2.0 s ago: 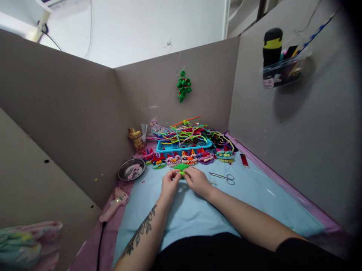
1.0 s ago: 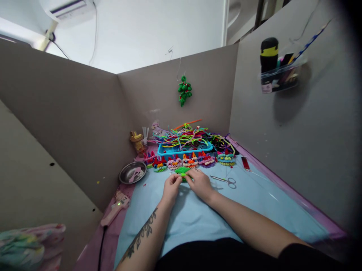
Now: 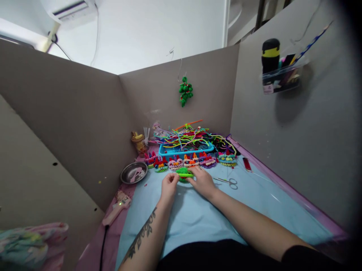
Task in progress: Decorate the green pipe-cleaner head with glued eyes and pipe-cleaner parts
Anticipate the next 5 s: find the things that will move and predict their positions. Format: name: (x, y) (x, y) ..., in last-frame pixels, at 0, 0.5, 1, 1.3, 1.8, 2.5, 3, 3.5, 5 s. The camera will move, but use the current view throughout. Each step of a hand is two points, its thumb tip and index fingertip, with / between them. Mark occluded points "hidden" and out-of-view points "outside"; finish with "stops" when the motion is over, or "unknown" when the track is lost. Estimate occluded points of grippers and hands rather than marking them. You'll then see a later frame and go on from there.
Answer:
short lime-green pipe-cleaner piece: (186, 175) (181, 174) (183, 170) (182, 172) (175, 174) (166, 170) (162, 170) (166, 171) (161, 184)
left hand: (180, 175)/(179, 176) (174, 174)/(173, 173) (160, 170)/(162, 171) (168, 172)/(168, 171) (181, 177)/(180, 175) (173, 172)/(170, 173) (169, 172)/(166, 172) (163, 168)/(166, 167) (138, 178)/(148, 176)
right hand: (188, 177)/(187, 172) (189, 176)/(187, 174) (192, 173)/(190, 173) (191, 174)/(189, 174) (186, 180)/(185, 178) (182, 183)/(184, 185) (180, 183)/(182, 185) (182, 184)/(184, 185) (179, 191)/(179, 196)

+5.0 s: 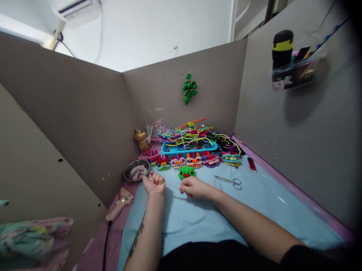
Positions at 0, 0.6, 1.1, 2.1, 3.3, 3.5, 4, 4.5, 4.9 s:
short lime-green pipe-cleaner piece: (163, 182) (150, 179) (137, 176) (177, 171) (190, 173) (188, 171) (190, 175) (188, 173) (186, 176)
left hand: (141, 175)/(151, 174) (133, 173)/(146, 171) (114, 174)/(127, 169) (177, 171)/(173, 169) (184, 175)/(182, 173) (180, 174)/(179, 171) (185, 177)/(184, 174) (181, 174)/(179, 173) (187, 179)/(185, 173)
right hand: (181, 190)/(181, 194) (184, 192)/(185, 197) (209, 195)/(212, 201) (196, 178)/(192, 169) (193, 175)/(192, 172) (194, 173)/(194, 170) (190, 177)/(188, 175) stops

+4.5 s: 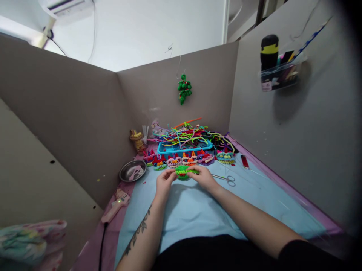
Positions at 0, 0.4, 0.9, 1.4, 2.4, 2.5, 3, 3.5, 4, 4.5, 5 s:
left hand: (177, 173)/(175, 172) (183, 178)/(181, 172) (179, 176)/(179, 175) (181, 178)/(181, 176) (180, 178)/(181, 176) (180, 178)/(180, 175) (177, 175)/(176, 170) (178, 175)/(178, 173) (182, 178)/(181, 174) stops
right hand: (187, 174)/(186, 171) (186, 175)/(185, 173) (187, 174)/(186, 171) (187, 174)/(187, 173) (189, 174)/(188, 172) (189, 174)/(188, 172) (191, 168)/(191, 166) (186, 177)/(184, 174) (185, 176)/(184, 177) stops

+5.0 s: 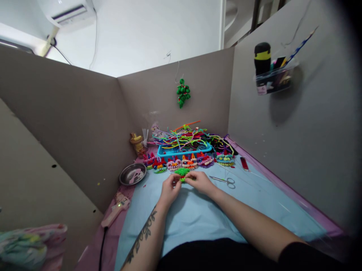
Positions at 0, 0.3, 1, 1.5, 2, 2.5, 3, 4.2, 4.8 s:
short lime-green pipe-cleaner piece: (183, 180) (183, 180) (188, 179) (184, 180) (189, 178) (188, 173) (190, 171) (191, 175) (193, 175)
left hand: (180, 182)/(181, 178) (180, 182)/(181, 179) (181, 182)/(181, 178) (181, 181)/(176, 177) (171, 176)/(171, 174) (174, 183)/(174, 173) (177, 178)/(177, 171) (178, 173)/(175, 169) (179, 175)/(175, 170)
right hand: (186, 180)/(184, 181) (186, 179)/(184, 180) (186, 181)/(184, 181) (187, 181)/(185, 183) (188, 178)/(185, 178) (191, 175)/(187, 174) (192, 174)/(187, 173) (188, 176)/(187, 174) (189, 175)/(188, 175)

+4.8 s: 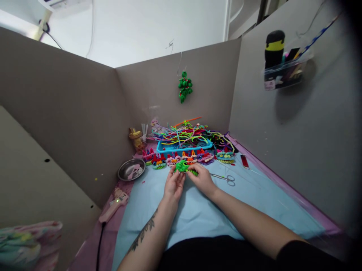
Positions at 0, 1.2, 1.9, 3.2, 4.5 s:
left hand: (178, 171)/(175, 166) (179, 172)/(175, 167) (178, 172)/(174, 168) (182, 171)/(180, 166) (185, 173)/(183, 166)

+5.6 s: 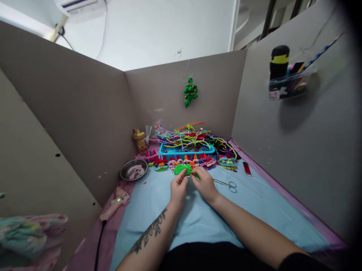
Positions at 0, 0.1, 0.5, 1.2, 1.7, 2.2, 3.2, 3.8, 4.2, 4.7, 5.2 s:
left hand: (189, 177)/(186, 169) (188, 177)/(186, 169) (189, 177)/(186, 169) (188, 177)/(185, 168) (188, 177)/(185, 168) (187, 177)/(184, 168) (188, 178)/(187, 169) (184, 175)/(183, 167) (178, 172)/(175, 170) (182, 175)/(177, 174) (186, 176)/(182, 176)

